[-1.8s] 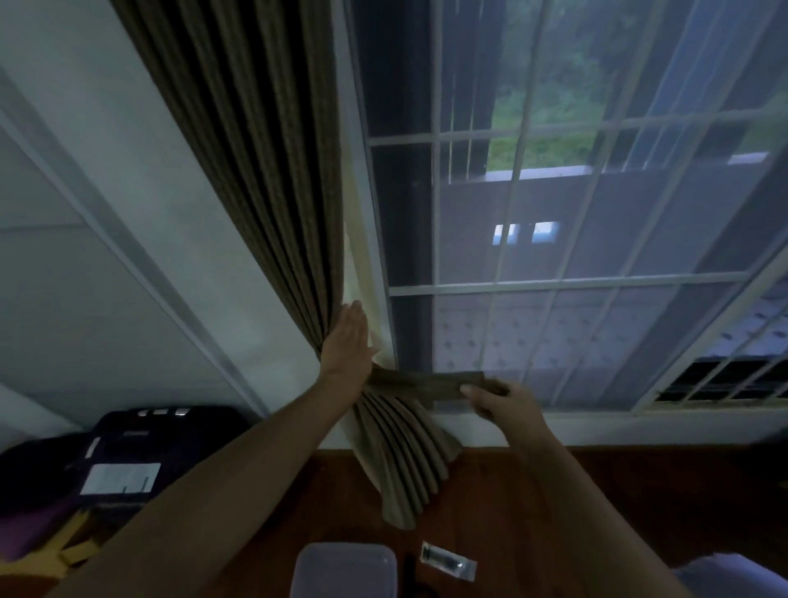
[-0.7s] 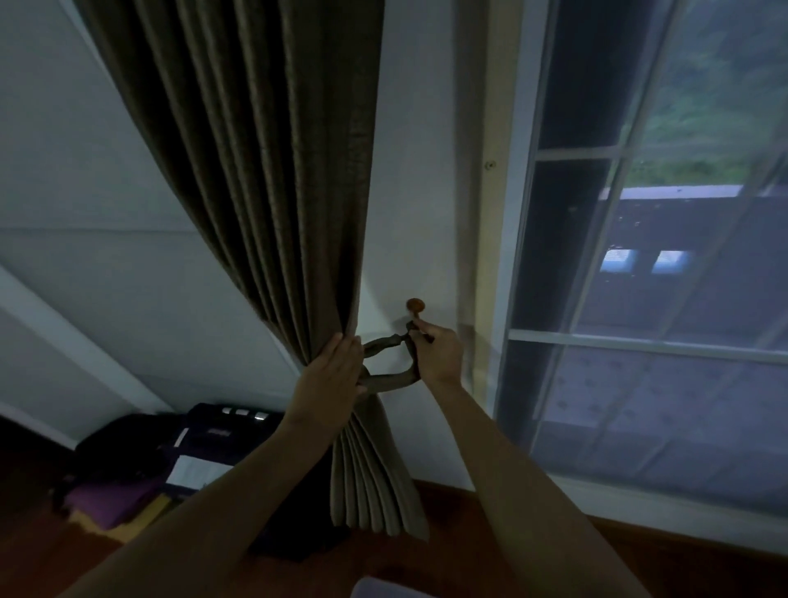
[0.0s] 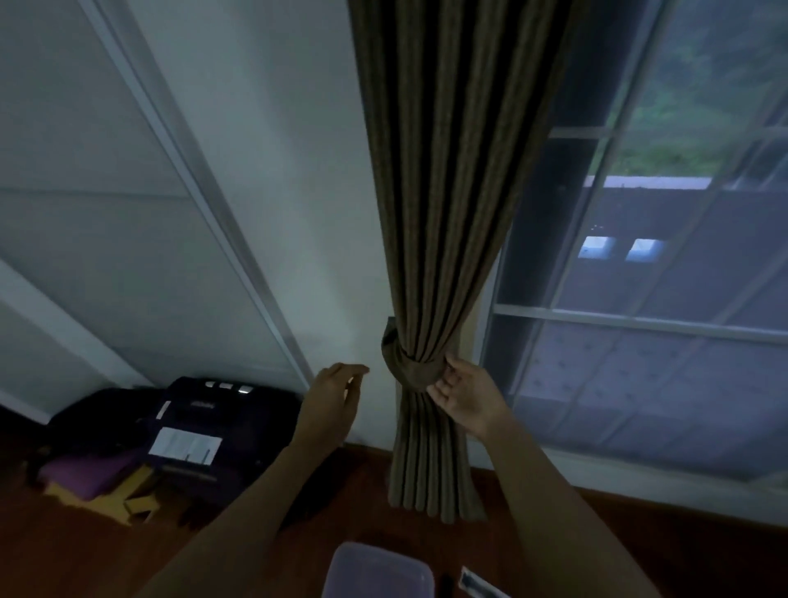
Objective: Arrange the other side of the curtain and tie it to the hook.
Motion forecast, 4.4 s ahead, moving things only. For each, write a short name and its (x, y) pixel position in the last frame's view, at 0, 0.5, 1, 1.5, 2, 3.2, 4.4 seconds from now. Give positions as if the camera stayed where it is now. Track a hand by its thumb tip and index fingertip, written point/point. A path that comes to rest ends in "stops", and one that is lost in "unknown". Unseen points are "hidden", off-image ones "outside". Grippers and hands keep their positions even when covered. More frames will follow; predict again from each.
olive pleated curtain: (446, 197) (465, 223) (467, 238) (459, 257) (456, 232) (452, 272) (501, 228)
fabric curtain tieback: (412, 370) (418, 371) (417, 377) (417, 377) (417, 377) (417, 377) (414, 387)
left hand: (355, 378)/(366, 370) (396, 351)/(394, 364) (391, 381)/(385, 378) (396, 401)/(396, 408) (394, 389)/(388, 371) (411, 434)/(404, 430) (395, 374)/(390, 338)
right hand: (439, 358)/(432, 355) (447, 375)/(448, 367) (449, 413)/(443, 399) (443, 414)/(442, 425) (441, 387)/(447, 376) (459, 432)/(456, 434) (449, 368)/(477, 337)

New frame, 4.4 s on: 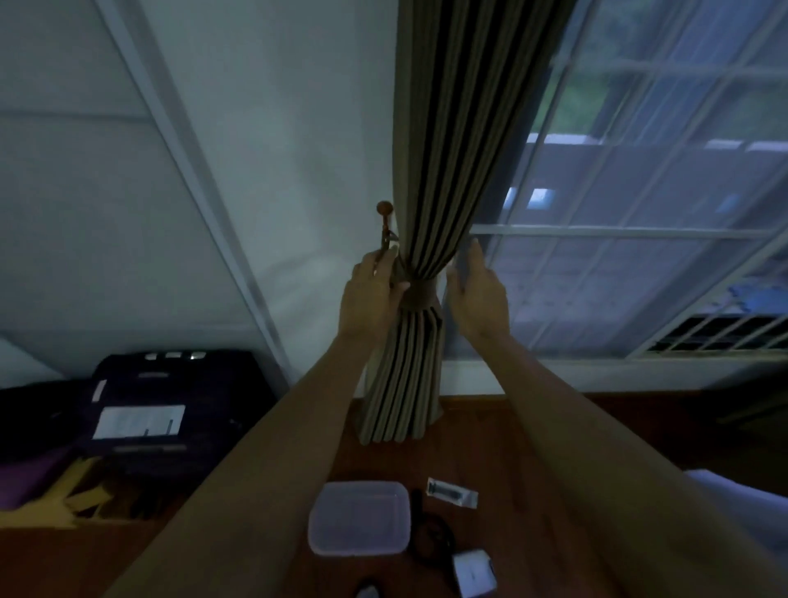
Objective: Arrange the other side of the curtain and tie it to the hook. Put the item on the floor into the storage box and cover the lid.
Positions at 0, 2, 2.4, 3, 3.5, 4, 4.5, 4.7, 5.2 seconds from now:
olive pleated curtain: (449, 166) (392, 405) stops
clear plastic lid: (359, 517) (312, 535) (255, 582) outside (320, 567) stops
coiled black belt: (431, 540) (431, 540) (431, 540) (431, 540) (431, 540) (431, 537) (429, 516) (396, 508) (366, 519)
left hand: (404, 280)/(393, 251) (265, 537)/(252, 526) outside (239, 592)/(211, 589) (414, 509)/(414, 488) (426, 518)/(430, 513) (426, 497)/(428, 488) (386, 493)/(393, 480) (354, 515)/(353, 502)
right hand: (452, 267)/(469, 241) (346, 494)/(355, 476) (280, 531)/(281, 510) (275, 552)/(274, 526) (432, 509)/(437, 492) (440, 540)/(448, 525) (444, 512)/(448, 498) (413, 506)/(416, 497) (382, 516)/(383, 516)

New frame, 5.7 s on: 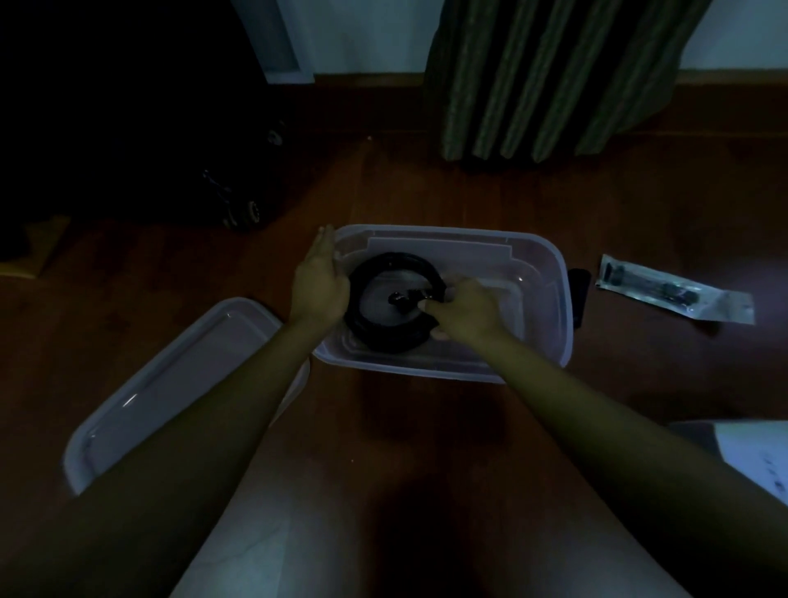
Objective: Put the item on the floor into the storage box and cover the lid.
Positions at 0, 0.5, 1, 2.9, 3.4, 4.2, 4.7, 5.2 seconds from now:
small white carton: (745, 456) (745, 456) (775, 479) (474, 289) stops
long plastic packet with dark item: (674, 291) (674, 291) (674, 291) (673, 289) (700, 286) (578, 266) (535, 277) (550, 296)
small black stick-shaped case: (577, 297) (577, 297) (577, 297) hidden hidden (406, 236) (379, 274) hidden
left hand: (336, 257)/(327, 227) (456, 221)/(439, 187) (774, 423)/(744, 394) (638, 281)/(652, 227) unknown
right hand: (424, 304)/(431, 288) (545, 308)/(527, 297) outside (661, 295)/(683, 257) (702, 317)/(728, 315) (585, 255)/(584, 242) (537, 271)/(543, 263) (560, 282)/(568, 290)

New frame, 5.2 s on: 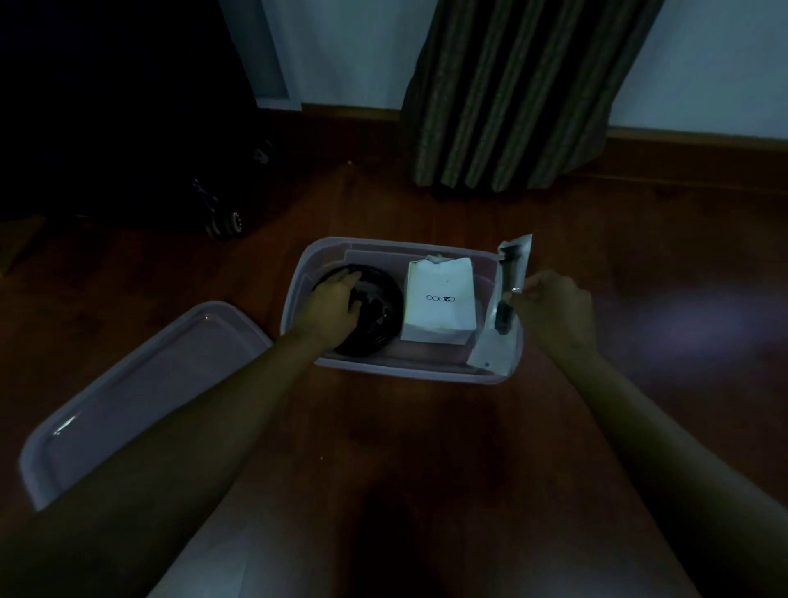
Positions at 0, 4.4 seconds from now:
clear plastic lid: (142, 397) (329, 223)
clear plastic storage box: (404, 309) (327, 230)
long plastic packet with dark item: (504, 306) (401, 225)
left hand: (353, 299)/(356, 267) (264, 265)/(247, 233)
right hand: (512, 293)/(519, 300) (401, 266)/(421, 221)

